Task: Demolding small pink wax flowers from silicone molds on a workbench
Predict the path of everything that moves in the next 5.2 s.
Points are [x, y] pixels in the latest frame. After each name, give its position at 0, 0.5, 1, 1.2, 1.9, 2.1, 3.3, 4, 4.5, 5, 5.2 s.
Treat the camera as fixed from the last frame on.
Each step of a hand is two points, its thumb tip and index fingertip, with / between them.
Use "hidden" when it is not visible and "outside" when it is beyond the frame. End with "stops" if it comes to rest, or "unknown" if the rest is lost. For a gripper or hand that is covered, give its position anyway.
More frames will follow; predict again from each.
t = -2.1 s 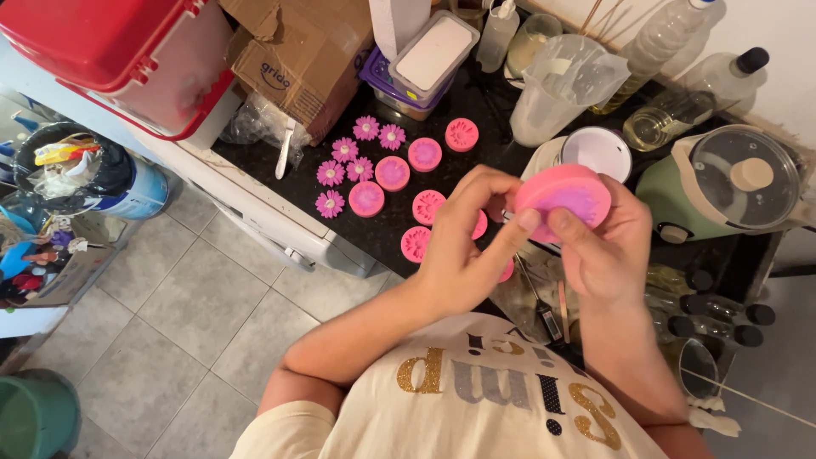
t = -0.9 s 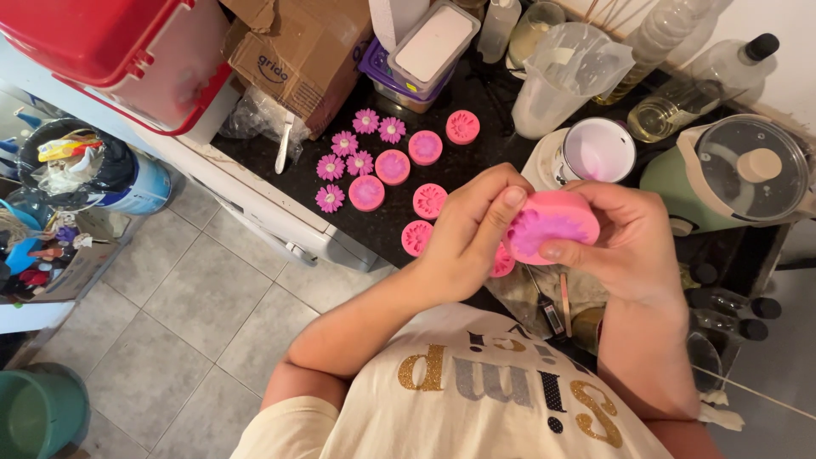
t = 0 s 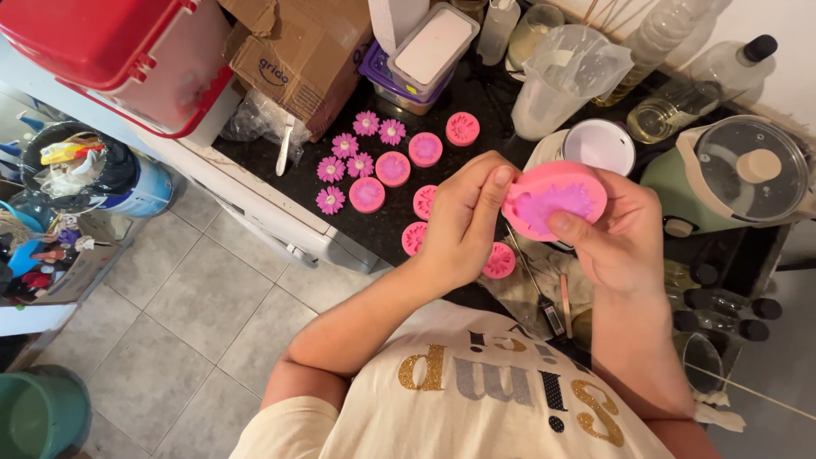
pink round silicone mold: [555, 201] [567, 205] [567, 175] [566, 186] [569, 192] [575, 188] [608, 178] [601, 206] [596, 206] [574, 225] [581, 217]
pink wax flower: [558, 204] [569, 208] [570, 177] [568, 189] [569, 195] [576, 190] [613, 180] [603, 209] [599, 208] [577, 230] [581, 220]
left hand: [502, 167]/[521, 190] [536, 189]/[535, 198] [528, 180]/[533, 180] [535, 179]/[534, 169] [521, 175]/[541, 188] [533, 178]/[546, 184] [598, 166]/[584, 168] [596, 192]/[587, 190] [577, 195]/[580, 190] [552, 181]/[563, 201] [545, 181]/[559, 193]
right hand: [540, 216]/[551, 185] [559, 220]/[559, 183] [560, 191]/[571, 159] [541, 206]/[566, 169] [549, 211]/[564, 172] [559, 190]/[573, 172] [581, 199]/[598, 170] [579, 232]/[600, 207] [580, 224]/[592, 189] [551, 256]/[577, 217] [572, 232]/[581, 198]

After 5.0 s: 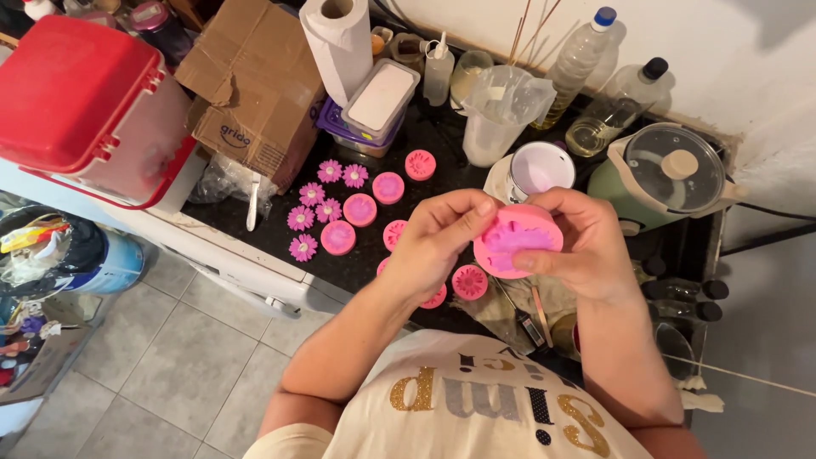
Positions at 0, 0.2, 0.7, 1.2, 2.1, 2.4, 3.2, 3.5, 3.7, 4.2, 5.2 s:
pink round silicone mold: [518, 240] [523, 232] [512, 220] [516, 198] [521, 225] [539, 224] outside outside outside outside [726, 419]
pink wax flower: [520, 244] [523, 235] [514, 223] [517, 201] [522, 229] [544, 228] outside outside outside outside [723, 422]
left hand: [491, 204]/[504, 220] [487, 205]/[501, 213] [491, 191]/[497, 198] [492, 188]/[488, 185] [495, 201]/[500, 203] [512, 232]/[508, 219] outside/[662, 453] outside outside outside [722, 393]/[710, 386]
right hand: [503, 270]/[521, 232] [516, 246]/[521, 216] [502, 236]/[520, 203] [506, 207]/[517, 184] [516, 241]/[513, 199] [535, 228]/[552, 186] outside/[683, 437] outside outside outside [713, 425]/[748, 388]

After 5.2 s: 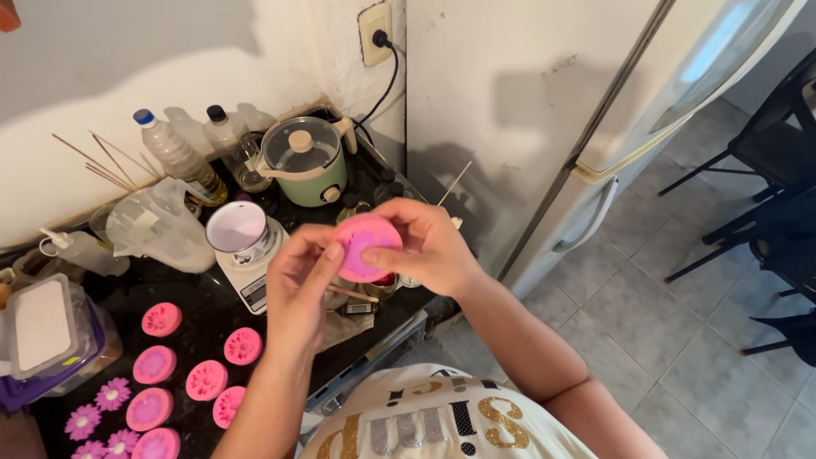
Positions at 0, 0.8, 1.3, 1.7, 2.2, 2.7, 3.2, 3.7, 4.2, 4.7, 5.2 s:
pink round silicone mold: [366, 247] [321, 248] [245, 252] [253, 225] [290, 212] [300, 217] [252, 245] [194, 287] [258, 237] [274, 229] [241, 248]
pink wax flower: [367, 250] [322, 250] [248, 252] [257, 226] [294, 211] [303, 217] [256, 245] [198, 285] [261, 238] [277, 229] [244, 249]
left hand: [342, 242]/[348, 242] [280, 250]/[292, 258] [207, 289]/[213, 277] [337, 281]/[335, 281] [331, 274]/[323, 257] [348, 259]/[349, 259] [235, 283]/[235, 277] [174, 302]/[163, 302] [233, 278]/[230, 263] [343, 272]/[339, 275] [337, 266]/[338, 271]
right hand: [359, 259]/[359, 223] [321, 256]/[320, 232] [249, 253]/[242, 240] [256, 228]/[251, 219] [293, 210]/[288, 202] [304, 215]/[297, 207] [258, 254]/[248, 235] [204, 298]/[197, 273] [261, 243]/[260, 229] [279, 236]/[273, 218] [244, 259]/[238, 236]

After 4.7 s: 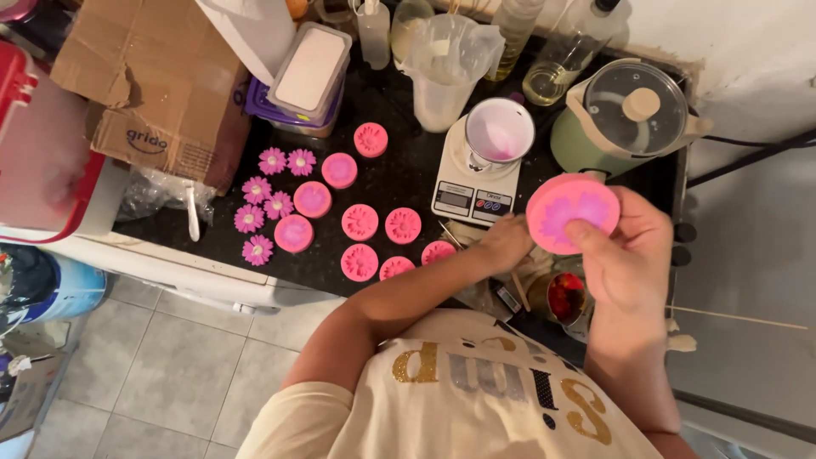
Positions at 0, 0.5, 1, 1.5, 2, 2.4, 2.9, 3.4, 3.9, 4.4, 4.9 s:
pink round silicone mold: [573, 213] [527, 201] [468, 217] [462, 213] [450, 220] [446, 196] [453, 228] [450, 198] [446, 199] [448, 211] [445, 197]
pink wax flower: [575, 217] [529, 205] [471, 219] [466, 216] [452, 225] [448, 198] [455, 231] [452, 201] [448, 202] [449, 215] [446, 199]
left hand: [526, 253]/[523, 254] [537, 253]/[531, 255] [460, 231]/[448, 208] [436, 226]/[443, 216] [425, 212]/[435, 216] [413, 195]/[422, 191] [420, 198]/[442, 215] [422, 196]/[422, 183] [411, 191]/[421, 195] [413, 184]/[431, 189] [398, 184]/[417, 179]
right hand: [572, 228]/[581, 200] [520, 214]/[536, 186] [465, 237]/[472, 181] [474, 220]/[460, 190] [457, 246]/[464, 202] [452, 202]/[446, 170] [465, 244]/[462, 200] [455, 217]/[458, 178] [446, 208]/[438, 179] [454, 236]/[447, 193] [462, 196]/[457, 172]

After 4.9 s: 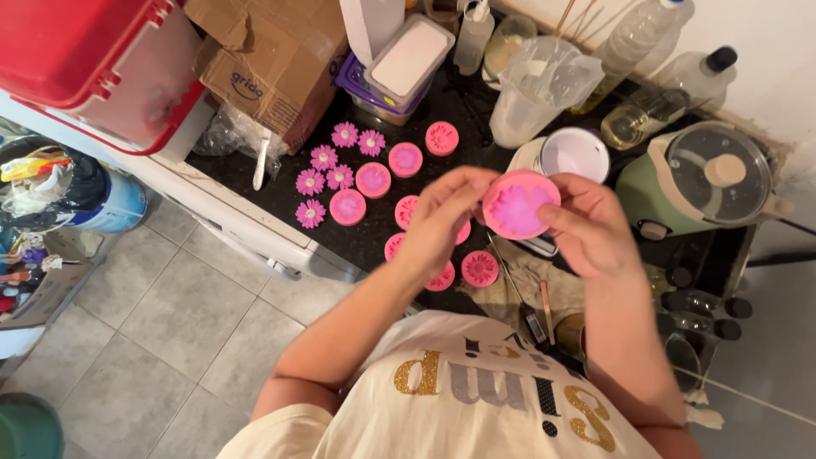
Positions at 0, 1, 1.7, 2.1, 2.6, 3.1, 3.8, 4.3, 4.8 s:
pink round silicone mold: [522, 205] [509, 189] [510, 199] [479, 180] [388, 219] [407, 288] [363, 301] [382, 274] [450, 183]
pink wax flower: [523, 208] [516, 194] [520, 207] [539, 206] [537, 211] [479, 197] [379, 176] stops
left hand: [484, 181]/[500, 181] [497, 187]/[498, 171] [499, 195]/[503, 186] [465, 173]/[465, 165] [362, 210]/[373, 216] [383, 278]/[394, 287] [339, 297]/[349, 298] [360, 270]/[367, 270] [388, 252]/[397, 255]
right hand: [538, 210]/[536, 186] [490, 225]/[549, 174] [494, 220]/[532, 177] [553, 208]/[534, 177] [604, 200]/[523, 176] [488, 199]/[464, 182] [379, 167]/[381, 159] [386, 169]/[392, 172] [452, 169]/[454, 162]

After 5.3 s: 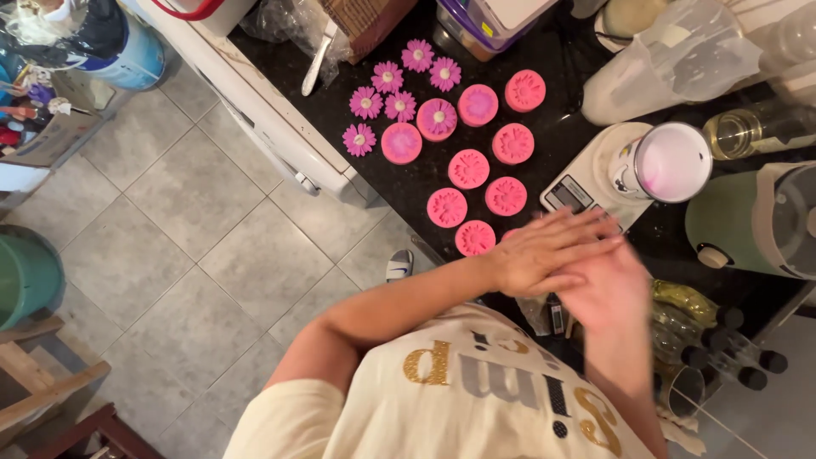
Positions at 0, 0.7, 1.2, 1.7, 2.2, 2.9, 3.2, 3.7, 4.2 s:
pink round silicone mold: [478, 105] [478, 105] [478, 105] [499, 111] [553, 219] [588, 271] [593, 278] [589, 280] [586, 238]
left hand: [584, 283]/[617, 242] [559, 284]/[580, 244] unknown
right hand: [618, 237]/[610, 214] [657, 280]/[599, 244] [467, 127]/[502, 80] [479, 130]/[518, 97] [514, 248]/[597, 188] [579, 273]/[601, 244] [587, 280]/[604, 244] [579, 284]/[589, 251] [592, 253]/[594, 214]

